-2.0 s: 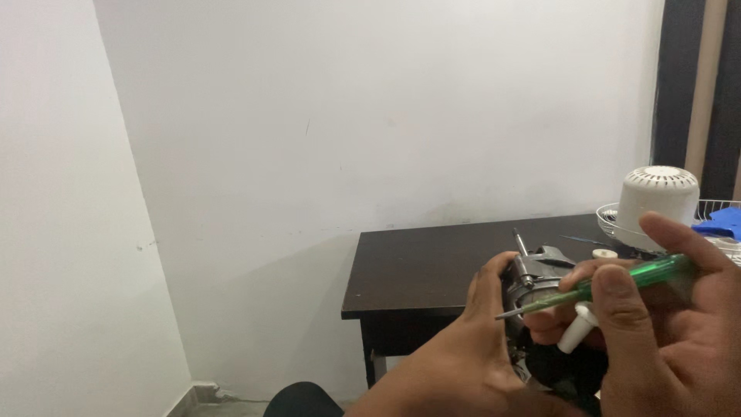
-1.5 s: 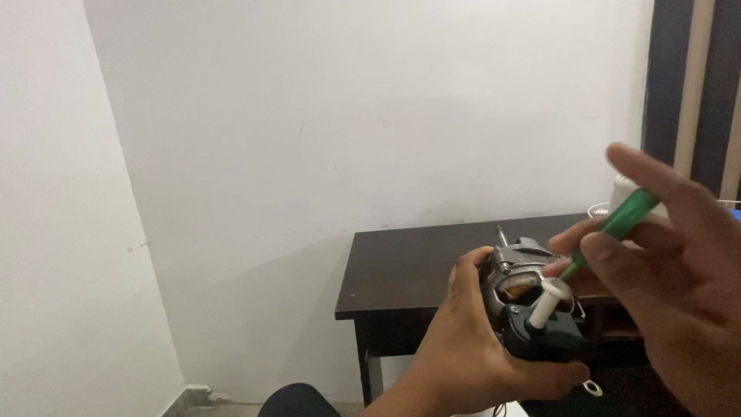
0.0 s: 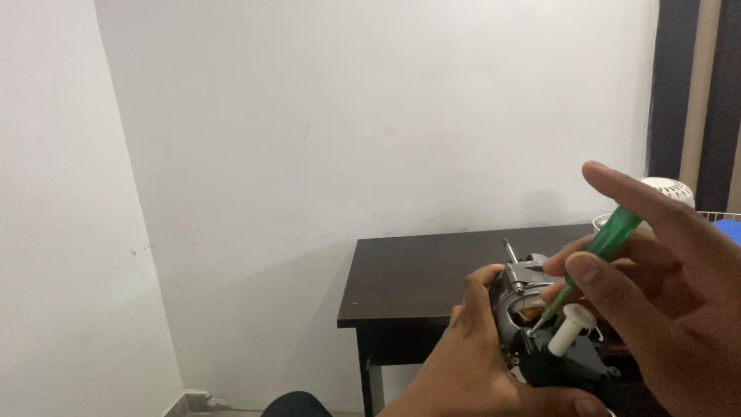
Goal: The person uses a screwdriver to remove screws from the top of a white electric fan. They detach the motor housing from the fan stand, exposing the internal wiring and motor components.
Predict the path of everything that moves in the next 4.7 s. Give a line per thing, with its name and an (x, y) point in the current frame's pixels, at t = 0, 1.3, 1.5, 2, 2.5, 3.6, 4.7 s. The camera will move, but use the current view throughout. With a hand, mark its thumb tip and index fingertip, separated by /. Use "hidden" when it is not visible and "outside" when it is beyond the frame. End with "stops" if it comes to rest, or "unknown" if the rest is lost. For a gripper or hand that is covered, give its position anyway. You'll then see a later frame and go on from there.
green-handled screwdriver: (587, 266) (577, 264) (576, 268) (577, 270) (578, 265) (574, 269) (553, 255)
left hand: (606, 395)/(503, 267) (595, 387)/(506, 272) (575, 374)/(503, 273) (579, 378)/(510, 276) (597, 380)/(511, 272) (590, 396)/(508, 272) (599, 396)/(494, 269)
right hand: (586, 257)/(599, 184) (573, 263)/(577, 205) (571, 263)/(565, 206) (580, 260)/(563, 211) (583, 246)/(565, 199) (564, 273)/(559, 207) (563, 245)/(547, 194)

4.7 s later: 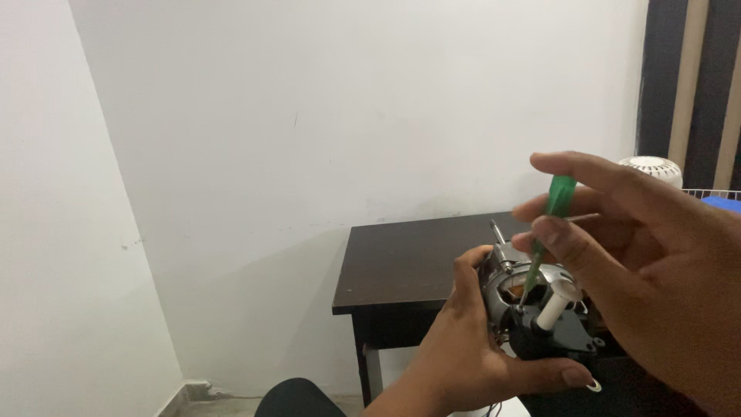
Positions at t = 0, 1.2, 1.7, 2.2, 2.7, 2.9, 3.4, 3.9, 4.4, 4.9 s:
green-handled screwdriver: (545, 235) (563, 284) (551, 280) (612, 218) (667, 234) (651, 237) (656, 251) (626, 285) (628, 278) (634, 278)
metal fan motor with black gearbox: (529, 297) (520, 294) (517, 292) (527, 286) (481, 267) (491, 269) stops
left hand: (592, 371)/(487, 251) (587, 377)/(498, 257) (587, 370)/(495, 255) (561, 359)/(483, 242) (517, 323)/(451, 234) (524, 321)/(454, 234) (527, 327)/(454, 234) (531, 329)/(461, 240) stops
right hand: (556, 224)/(539, 173) (512, 321)/(536, 322) (517, 317)/(540, 316) (561, 244)/(570, 256) (643, 248)/(648, 254) (635, 253)/(648, 256) (633, 267)/(651, 263) (615, 288)/(625, 285) (598, 268)/(613, 282) (597, 263)/(613, 254)

